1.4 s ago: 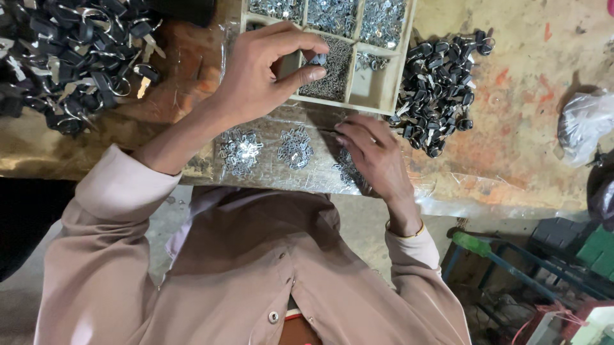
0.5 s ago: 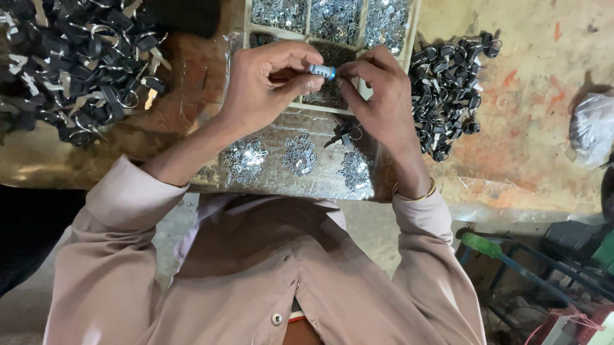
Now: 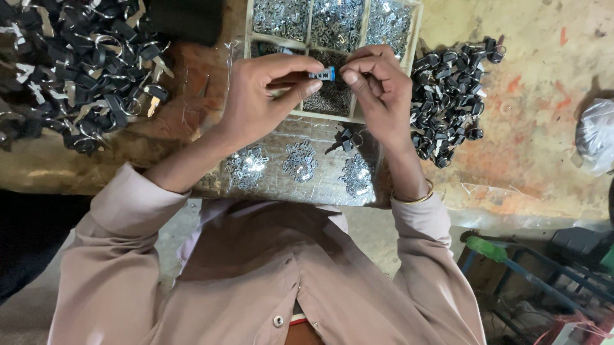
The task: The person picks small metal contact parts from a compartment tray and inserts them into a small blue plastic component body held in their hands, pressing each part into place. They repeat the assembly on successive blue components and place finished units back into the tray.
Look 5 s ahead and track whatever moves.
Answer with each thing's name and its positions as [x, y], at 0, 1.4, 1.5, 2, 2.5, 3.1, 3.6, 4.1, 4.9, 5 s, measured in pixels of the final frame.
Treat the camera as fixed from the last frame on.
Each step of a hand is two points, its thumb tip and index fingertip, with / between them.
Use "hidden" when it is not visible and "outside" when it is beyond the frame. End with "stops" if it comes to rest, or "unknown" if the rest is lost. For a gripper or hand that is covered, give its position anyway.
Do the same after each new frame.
small blue-tipped lock cylinder: [321, 74] [319, 83] [318, 84] [322, 77] [323, 84] [319, 92] [321, 92] [325, 88] [321, 94] [321, 94]
left hand: [317, 85]/[320, 65] [316, 90]/[317, 74] [316, 90]/[316, 75] [314, 88]/[313, 75] [317, 94]/[317, 80] [320, 98]/[315, 83] [320, 97]/[317, 83] [320, 97]/[315, 82] [321, 102]/[314, 86] [322, 103]/[315, 87]
right hand: [345, 73]/[345, 69] [328, 85]/[329, 75] [326, 86]/[328, 76] [331, 91]/[336, 83] [334, 85]/[336, 80] [325, 90]/[327, 82] [334, 85]/[333, 80] [339, 82]/[343, 78] [327, 88]/[326, 84] [327, 92]/[326, 85]

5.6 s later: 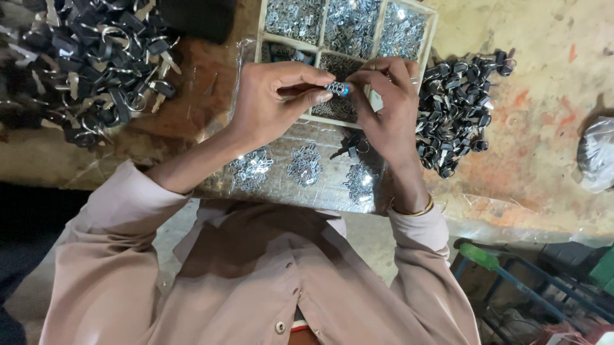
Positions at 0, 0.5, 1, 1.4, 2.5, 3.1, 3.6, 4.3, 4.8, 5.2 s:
small blue-tipped lock cylinder: [337, 89] [333, 95] [333, 95] [335, 93] [334, 95] [334, 94] [334, 92] [337, 99] [337, 108] [290, 197]
left hand: [325, 94]/[329, 77] [327, 99]/[329, 86] [328, 100]/[328, 86] [327, 97]/[327, 85] [323, 96]/[327, 87] [325, 98]/[328, 87] [327, 100]/[327, 89] [329, 103]/[330, 94] [325, 112]/[326, 101] [282, 202]/[280, 188]
right hand: [353, 88]/[358, 80] [342, 93]/[342, 85] [343, 97]/[340, 84] [347, 95]/[344, 82] [348, 97]/[344, 89] [345, 98]/[346, 88] [345, 97]/[350, 88] [364, 90]/[362, 78] [349, 164]/[359, 148] [326, 213]/[341, 194]

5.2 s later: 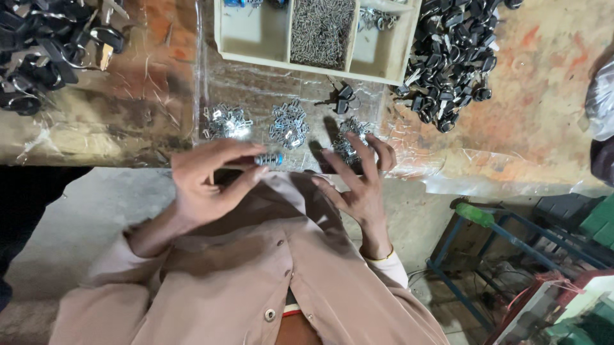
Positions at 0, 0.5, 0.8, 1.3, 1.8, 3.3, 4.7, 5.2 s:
small blue-tipped lock cylinder: [270, 159] [277, 173] [277, 171] [278, 168] [278, 166] [269, 169] [271, 169] [248, 168]
left hand: [262, 165]/[257, 149] [270, 182]/[267, 171] [271, 179]/[269, 166] [272, 177]/[269, 165] [272, 176]/[269, 163] [264, 179]/[259, 167] [261, 180]/[261, 173] [241, 177]/[237, 165]
right hand: [315, 177]/[329, 154] [316, 177]/[330, 155] [323, 176]/[329, 169] [339, 162]/[343, 159] [293, 174]/[297, 169] [296, 175]/[297, 169] [276, 182]/[279, 174] [271, 185]/[265, 177]

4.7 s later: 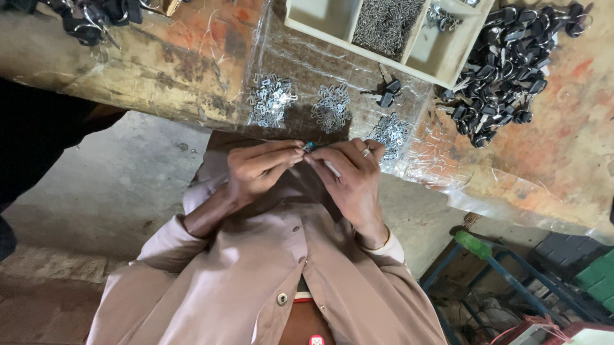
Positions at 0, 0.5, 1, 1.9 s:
small blue-tipped lock cylinder: [306, 148] [284, 142] [306, 144] [281, 138]
left hand: [294, 157]/[297, 149] [275, 150]/[274, 137] [299, 152]/[299, 138] [272, 147]/[270, 135]
right hand: [310, 161]/[316, 152] [303, 163]/[300, 154] [314, 155]/[321, 139] [293, 148]/[308, 116]

